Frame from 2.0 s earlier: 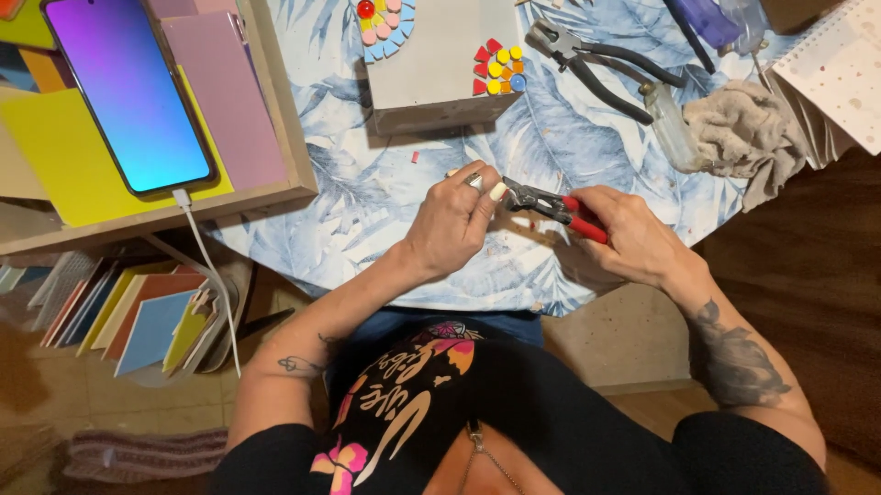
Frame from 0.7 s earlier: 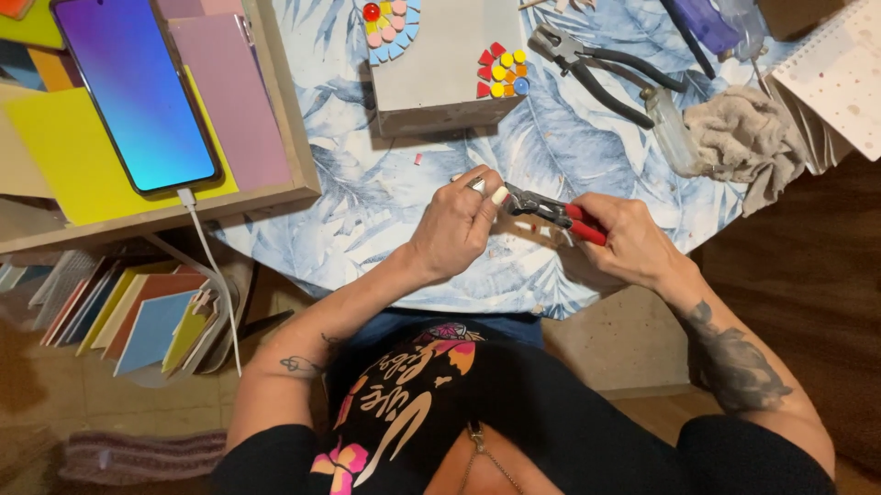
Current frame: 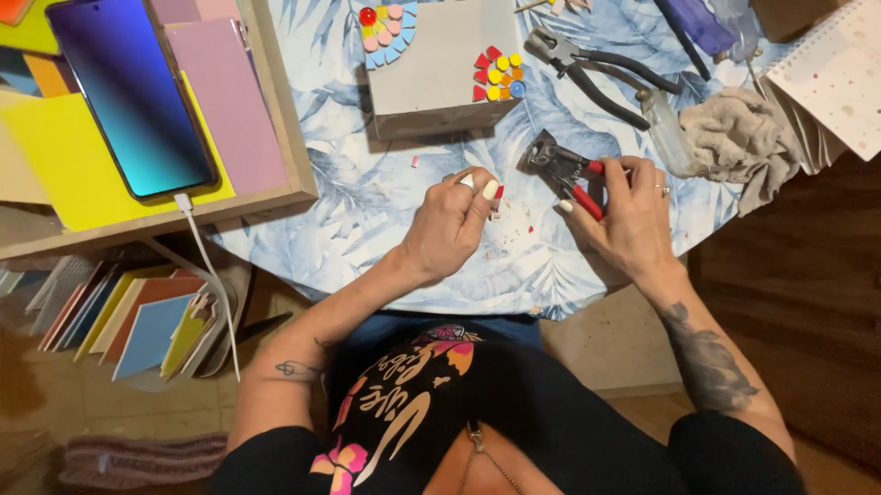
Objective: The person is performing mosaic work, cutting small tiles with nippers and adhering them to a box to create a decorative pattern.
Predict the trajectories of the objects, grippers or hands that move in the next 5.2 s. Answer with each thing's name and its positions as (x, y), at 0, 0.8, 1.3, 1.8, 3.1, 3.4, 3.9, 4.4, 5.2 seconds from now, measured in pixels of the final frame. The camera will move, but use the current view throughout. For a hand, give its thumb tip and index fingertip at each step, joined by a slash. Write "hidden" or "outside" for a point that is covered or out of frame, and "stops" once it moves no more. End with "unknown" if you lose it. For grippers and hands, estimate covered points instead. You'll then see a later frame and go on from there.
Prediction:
red wedge-shaped tile piece: (498, 191) (520, 102) (534, 41) (506, 22) (503, 44) stops
long wooden skewer: (540, 3) (540, 3) (540, 3) (540, 3) (540, 3) (540, 3) hidden hidden outside
left hand: (489, 186)/(490, 211) (512, 154)/(515, 175) (512, 141)/(518, 148) (523, 165)/(516, 175) (531, 188)/(503, 192) (530, 175)/(507, 193) (489, 226)/(497, 203) (458, 155)/(451, 130) (481, 105)/(449, 98)
right hand: (566, 204)/(598, 166) (529, 161)/(526, 152) (538, 40)/(539, 27) (519, 2)/(511, 0) outside (633, 19)/(619, 6) (569, 3)/outside outside outside

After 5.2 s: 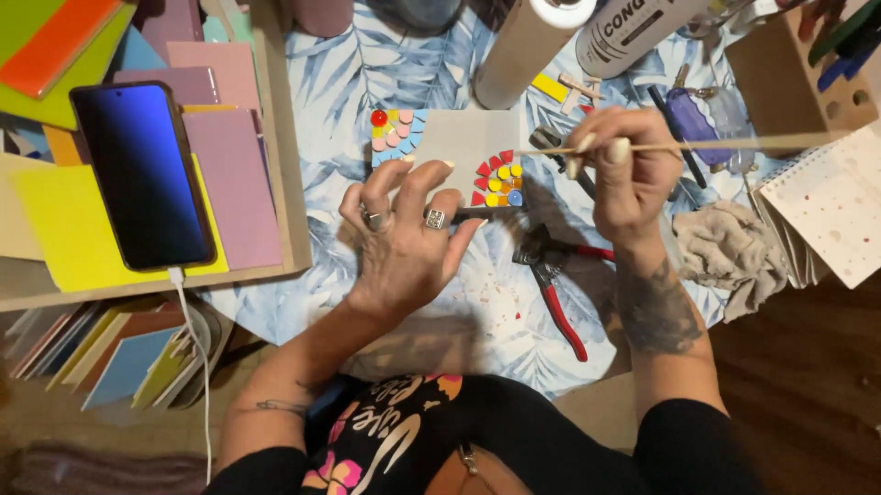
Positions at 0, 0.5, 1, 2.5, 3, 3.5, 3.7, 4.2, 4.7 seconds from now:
long wooden skewer: (688, 146) (678, 115) (675, 118) (671, 115) (670, 114) (676, 117) stops
left hand: (478, 219)/(446, 214) (474, 203)/(451, 207) (486, 214)/(456, 185) (484, 212)/(459, 185) (485, 213)/(459, 186) (510, 227)/(460, 160) (510, 226)/(465, 155) (506, 224)/(467, 161) (506, 224)/(468, 163)
right hand: (610, 141)/(591, 142) (570, 146)/(550, 158) (563, 151)/(545, 163) (555, 147)/(536, 157) (554, 148)/(535, 158) (561, 135)/(541, 142) (559, 135)/(541, 143) (560, 139)/(541, 147) (560, 140)/(542, 150)

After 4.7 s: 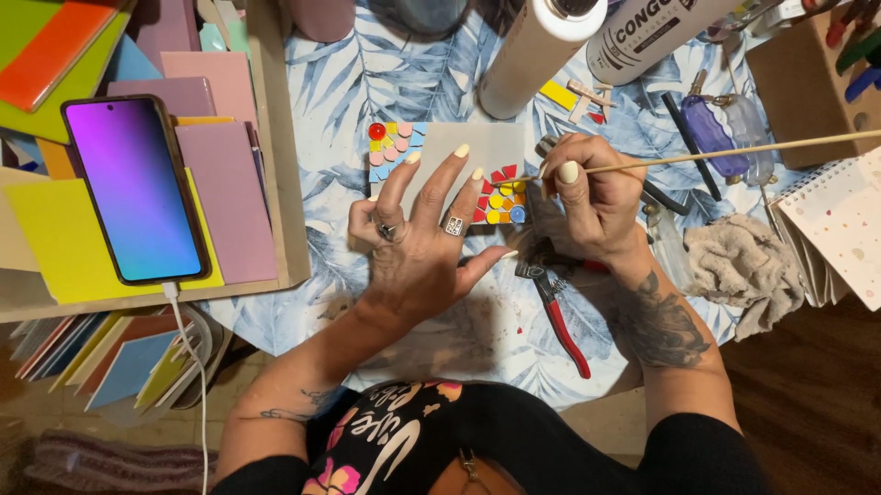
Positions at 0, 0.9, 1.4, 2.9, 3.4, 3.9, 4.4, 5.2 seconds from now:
left hand: (508, 244)/(469, 183) (506, 244)/(471, 183) (503, 241)/(460, 206) (505, 243)/(464, 198) stops
right hand: (565, 164)/(546, 172) (568, 167)/(551, 174) (563, 172)/(547, 179) (568, 165)/(549, 172) (565, 171)/(549, 181) (566, 171)/(549, 181) (580, 155)/(562, 160) (577, 155)/(563, 166)

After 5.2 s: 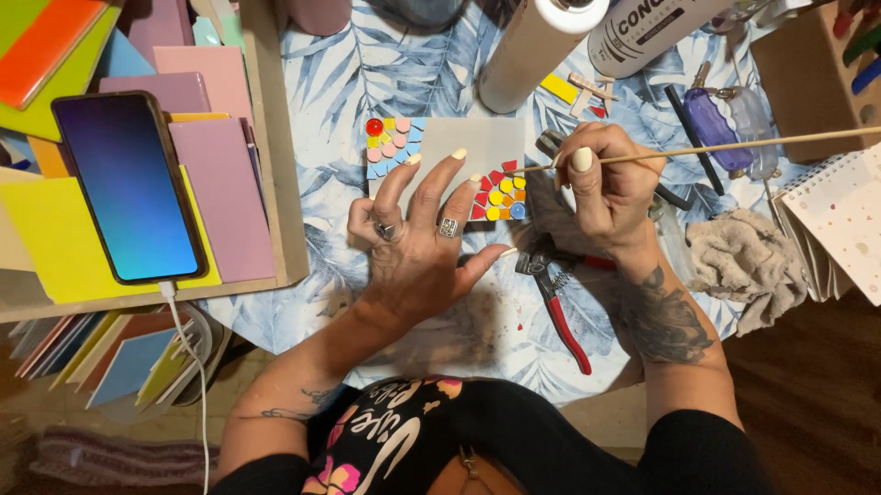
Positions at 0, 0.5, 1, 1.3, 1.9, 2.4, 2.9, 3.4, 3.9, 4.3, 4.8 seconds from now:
long wooden skewer: (702, 150) (701, 148) (698, 162) (688, 164) (688, 167) (713, 151) (714, 142) (688, 151) (696, 156) (706, 160) (735, 145)
left hand: (504, 242)/(466, 188) (504, 241)/(466, 188) (503, 242)/(468, 188) (505, 244)/(467, 188) (507, 243)/(468, 187) (505, 247)/(471, 187) (510, 250)/(471, 184) (527, 243)/(476, 176) (524, 237)/(479, 174) (526, 239)/(482, 176) (524, 345)/(522, 321)
right hand: (578, 149)/(564, 160) (579, 151)/(564, 159) (578, 164)/(560, 174) (570, 164)/(555, 177) (569, 165)/(552, 175) (601, 139)/(582, 152) (592, 139)/(576, 156) (572, 164)/(553, 174) (566, 164)/(551, 173) (581, 161)/(563, 171) (600, 135)/(575, 158)

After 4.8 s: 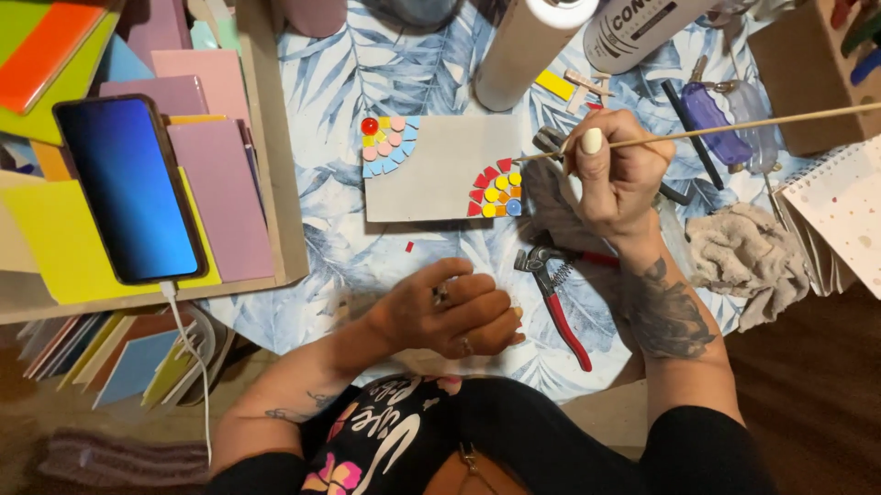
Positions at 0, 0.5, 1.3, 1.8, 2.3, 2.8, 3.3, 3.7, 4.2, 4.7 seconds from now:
small red rectangular tile piece: (409, 246) (409, 246) (409, 246) (409, 246) (409, 246) (409, 246) hidden hidden hidden (477, 304)
long wooden skewer: (705, 132) (700, 126) (690, 129) (689, 124) (725, 197) (691, 186) (555, 290) stops
left hand: (520, 340)/(517, 317) (518, 326)/(516, 301) (524, 323)/(521, 302) (525, 325)/(524, 304) (534, 318)/(518, 304) (472, 344)/(478, 319) (403, 284)/(394, 264) (403, 286)/(405, 285) (455, 349)/(457, 334) (433, 352)/(431, 332)
right hand: (592, 130)/(568, 153) (587, 132)/(568, 154) (584, 135)/(561, 150) (577, 135)/(557, 151) (650, 168)/(621, 166) (678, 253)/(690, 271) (529, 295)/(534, 289) (461, 336)/(464, 322) (470, 326)/(462, 306) (476, 327)/(480, 309)

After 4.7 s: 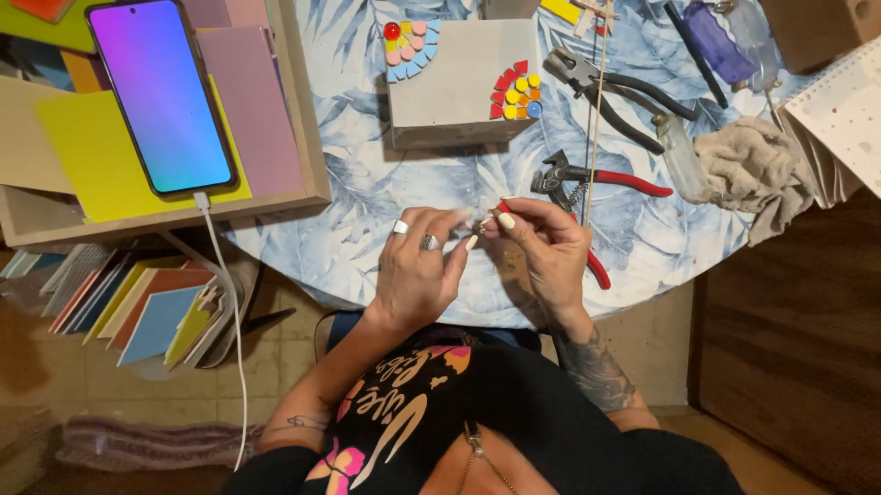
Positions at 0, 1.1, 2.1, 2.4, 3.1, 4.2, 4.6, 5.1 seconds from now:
red-handled tile nippers: (569, 183) (569, 183) (607, 73) stops
long wooden skewer: (596, 117) (616, 99) hidden hidden (654, 9) hidden hidden hidden
beige rag: (754, 169) (754, 169) (754, 169) (754, 169) (754, 169) (749, 151) (743, 150) (464, 284)
small clear bottle: (681, 157) (681, 157) (681, 157) (681, 157) (722, 84) hidden hidden hidden
left hand: (467, 240)/(465, 216) (480, 238)/(483, 233) (481, 226)/(483, 218) (486, 223)/(490, 217) (486, 224)/(487, 221) (478, 225)/(479, 220) (461, 224)/(464, 216) (412, 205)/(409, 203)
right hand: (506, 217)/(509, 201) (652, 193)/(649, 181) (670, 74)/(676, 58) (723, 72)/(731, 34) (753, 105)/(764, 80) (741, 172)/(734, 147) (720, 175)/(731, 156) (443, 311)/(416, 301)

